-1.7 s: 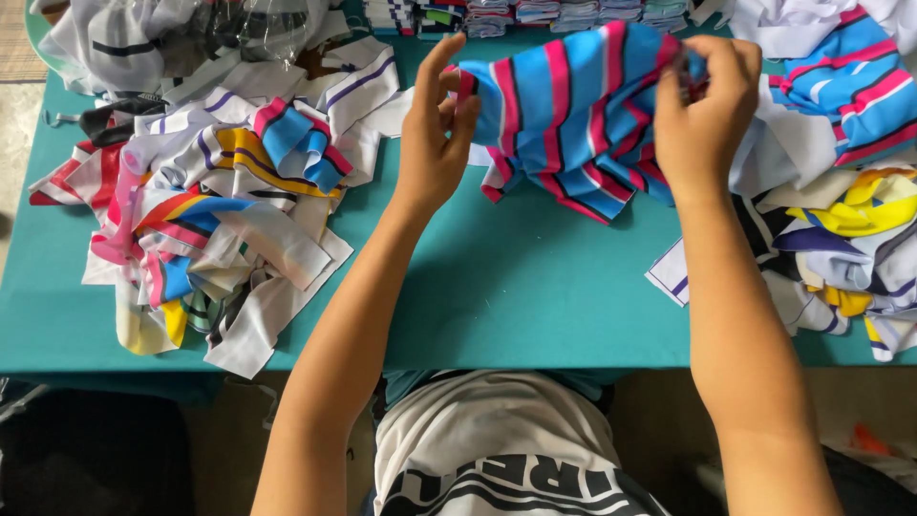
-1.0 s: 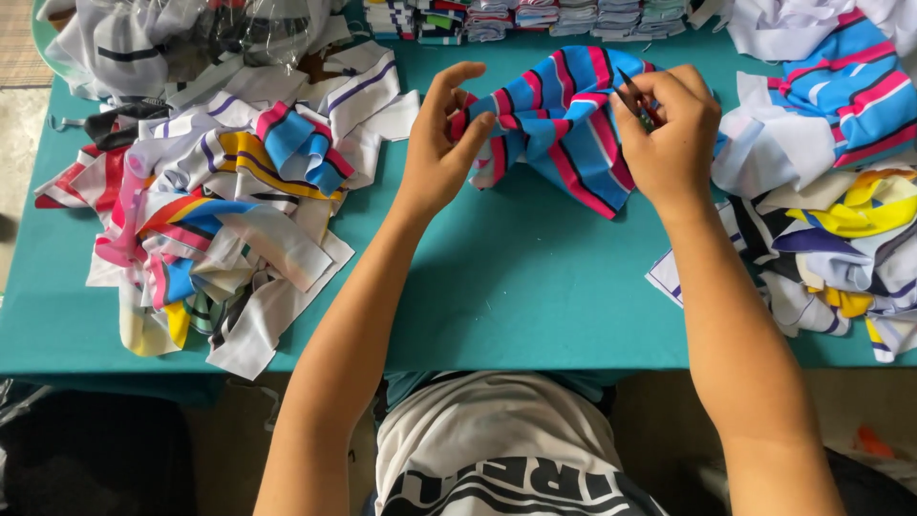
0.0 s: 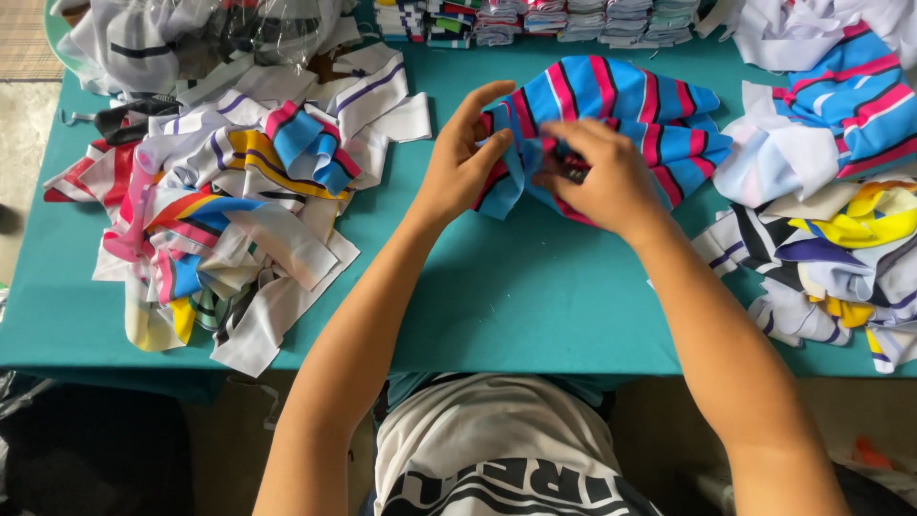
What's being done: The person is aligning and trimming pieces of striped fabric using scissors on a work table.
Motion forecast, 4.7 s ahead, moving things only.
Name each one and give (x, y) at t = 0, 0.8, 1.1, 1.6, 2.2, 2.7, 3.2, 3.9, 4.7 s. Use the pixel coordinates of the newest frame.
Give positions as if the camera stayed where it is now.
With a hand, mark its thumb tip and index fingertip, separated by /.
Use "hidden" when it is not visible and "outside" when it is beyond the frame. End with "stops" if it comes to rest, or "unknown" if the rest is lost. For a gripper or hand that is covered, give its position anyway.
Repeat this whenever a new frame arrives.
small dark scissors: (570, 165) (572, 151) (588, 141) (546, 158) (554, 166) (552, 163) (548, 157) stops
left hand: (508, 129)/(514, 88) (517, 137)/(519, 94) (505, 132)/(507, 97) (519, 134)/(510, 87) (529, 146)/(520, 91) stops
right hand: (534, 179)/(541, 126) (542, 159)/(550, 117) (571, 136)/(568, 121) (553, 149)/(530, 169) (557, 141)/(529, 174) (553, 140)/(550, 175) (550, 144)/(546, 172) (548, 145)/(544, 173) (553, 142)/(553, 175)

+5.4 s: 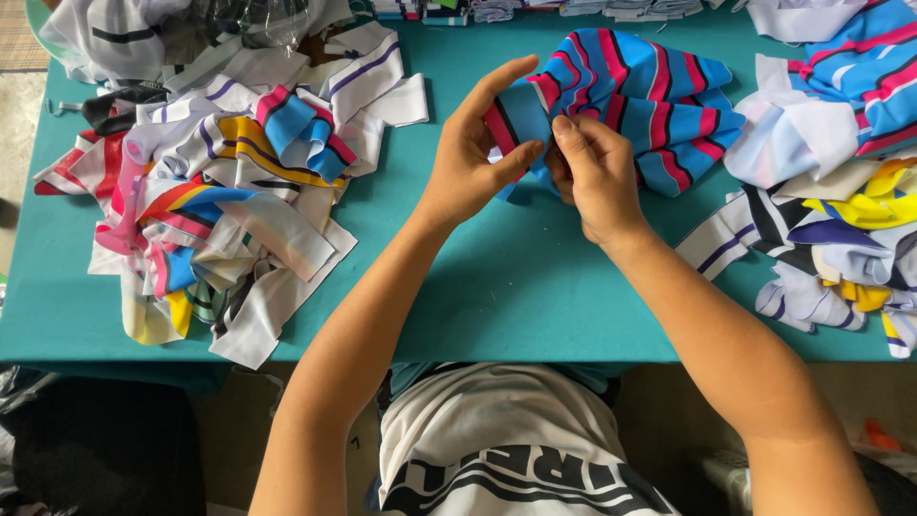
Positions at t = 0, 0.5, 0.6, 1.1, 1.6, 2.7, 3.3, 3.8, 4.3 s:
blue and pink striped fabric: (610, 100) (614, 102) (614, 102) (614, 102) (614, 102) (617, 104) (618, 105) (617, 104) (573, 117)
small dark scissors: (555, 140) (557, 139) (557, 139) (557, 139) (558, 139) (562, 139) (563, 138) (559, 134) (666, 101)
left hand: (544, 141)/(533, 65) (547, 146)/(538, 69) (549, 147)/(539, 70) (548, 147)/(535, 64) (549, 151)/(539, 67) (551, 159)/(543, 67) (548, 167)/(546, 70) (541, 159)/(536, 66) (456, 83)/(459, 50)
right hand: (557, 121)/(564, 160) (560, 121)/(565, 160) (560, 120)/(565, 159) (560, 121)/(568, 160) (564, 120)/(566, 158) (568, 119)/(569, 158) (568, 117)/(572, 155) (566, 114)/(568, 158) (647, 106)/(653, 107)

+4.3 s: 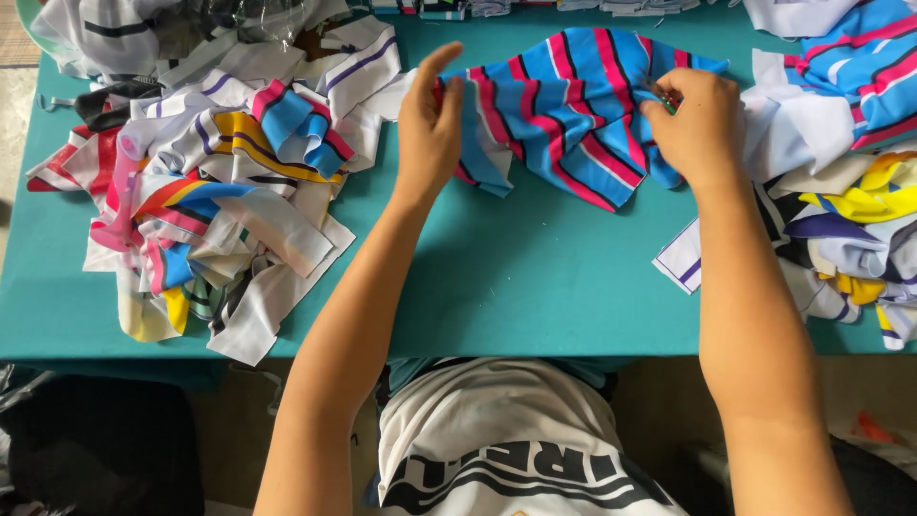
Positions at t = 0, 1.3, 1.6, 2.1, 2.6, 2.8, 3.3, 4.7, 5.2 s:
blue and pink striped fabric: (573, 115) (587, 101) (608, 80) (611, 91) (613, 88) stops
small dark scissors: (665, 99) (702, 39) (561, 93) (551, 110) (555, 106) (558, 106) (558, 109) (566, 113) (568, 114)
left hand: (457, 80)/(460, 47) (501, 69)/(501, 25) (526, 92)/(505, 18) (545, 103)/(526, 27) (551, 109)/(531, 29) (552, 110)/(532, 31) (553, 110)/(533, 32) (560, 118)/(538, 35) (561, 124)/(543, 36)
right hand: (646, 103)/(652, 105) (679, 33)/(696, 15) (564, 110)/(547, 124) (560, 100)/(566, 144) (566, 99)/(566, 142) (569, 96)/(568, 139) (568, 100)/(571, 142) (577, 98)/(580, 146) (577, 98)/(583, 145)

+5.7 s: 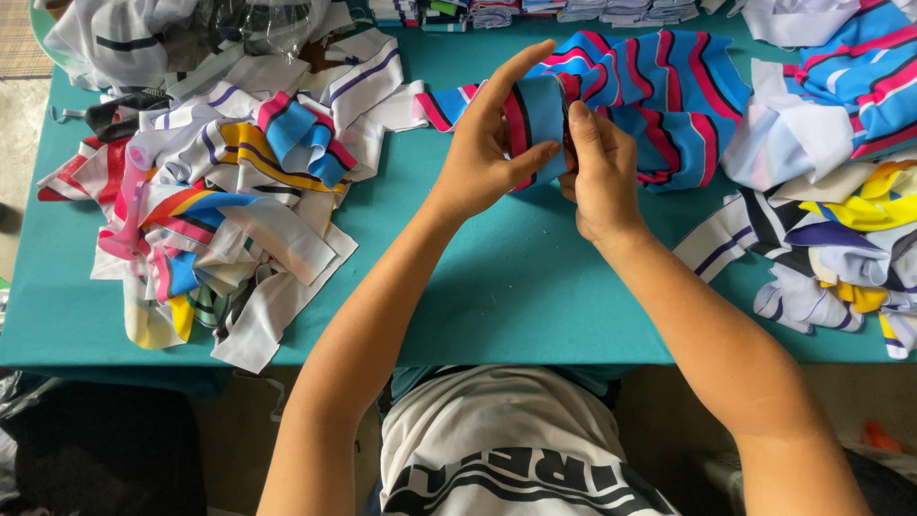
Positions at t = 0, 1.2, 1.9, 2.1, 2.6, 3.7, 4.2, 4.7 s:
blue and pink striped fabric: (619, 100) (582, 106) (577, 99) (571, 112) (575, 108) (596, 103) stops
small dark scissors: (567, 123) (633, 103) (742, 58) (663, 106) (662, 99) (542, 135) (549, 130) (549, 128)
left hand: (556, 143)/(546, 48) (509, 98)/(515, 56) (460, 71)/(465, 36) (481, 101)/(486, 70) (486, 103)/(488, 76) (521, 114)/(486, 14) (527, 116)/(496, 22) (535, 117)/(498, 24)
right hand: (577, 109)/(580, 155) (590, 98)/(619, 104) (707, 40)/(715, 46) (637, 115)/(644, 107) (639, 108)/(652, 101) (554, 118)/(541, 177) (562, 114)/(550, 167) (559, 116)/(565, 166)

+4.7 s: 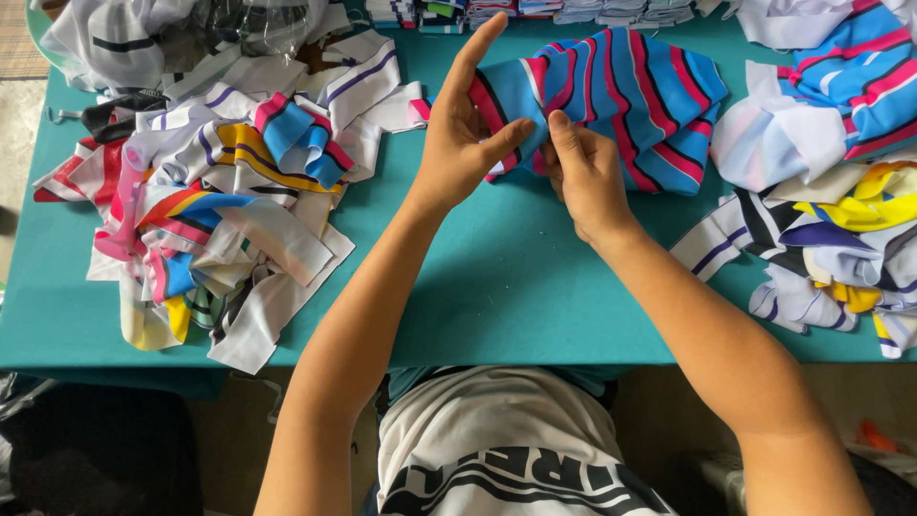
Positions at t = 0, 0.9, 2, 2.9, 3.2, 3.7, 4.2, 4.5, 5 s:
small dark scissors: (547, 129) (548, 126) (556, 125) (561, 127) (562, 127) (561, 123) (560, 125) (559, 126) (693, 104)
left hand: (533, 118)/(496, 25) (538, 125)/(503, 24) (548, 130)/(513, 28) (557, 145)/(530, 36) (551, 151)/(537, 40) (545, 157)/(543, 45) (542, 162)/(546, 52) (538, 162)/(548, 54) (462, 79)/(480, 83)
right hand: (557, 117)/(563, 167) (560, 117)/(564, 170) (567, 113)/(575, 168) (572, 110)/(581, 165) (574, 110)/(574, 164) (574, 110)/(570, 164) (572, 110)/(567, 165) (571, 110)/(568, 166) (667, 109)/(694, 96)

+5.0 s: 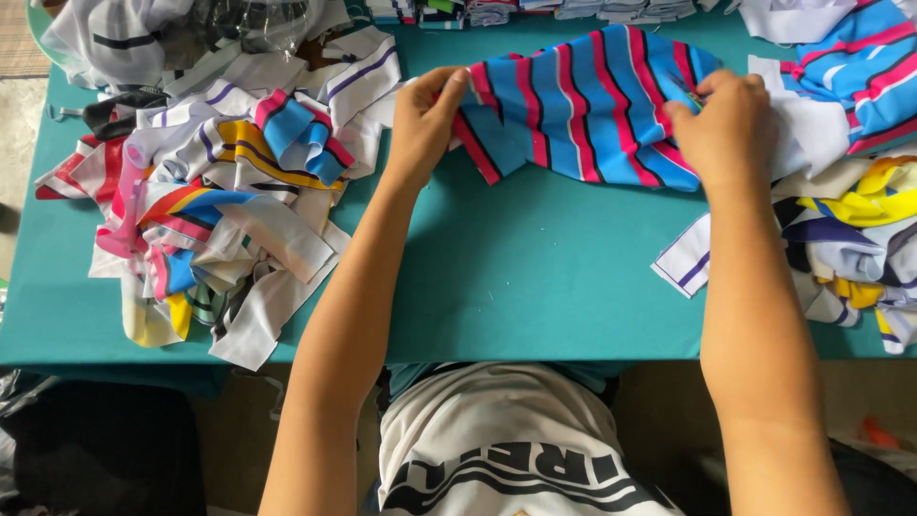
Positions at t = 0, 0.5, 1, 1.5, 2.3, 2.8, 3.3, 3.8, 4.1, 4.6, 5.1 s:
blue and pink striped fabric: (585, 106) (608, 95) (588, 104) (607, 103) (612, 101) stops
small dark scissors: (696, 99) (836, 39) (663, 68) (533, 138) (550, 137) (551, 135) (553, 133) stops
left hand: (463, 75)/(482, 79) (503, 80)/(497, 24) (483, 98)/(493, 64) (508, 117)/(492, 47) (534, 130)/(514, 51) (537, 132)/(517, 51) (536, 130)/(514, 48) (536, 127)/(512, 46) (542, 134)/(521, 49) (546, 138)/(526, 52) (548, 138)/(528, 52)
right hand: (670, 104)/(698, 91) (821, 52)/(825, 37) (660, 75)/(666, 73) (540, 133)/(523, 166) (551, 118)/(563, 161) (551, 116)/(554, 152) (555, 114)/(556, 149) (555, 115)/(568, 161) stops

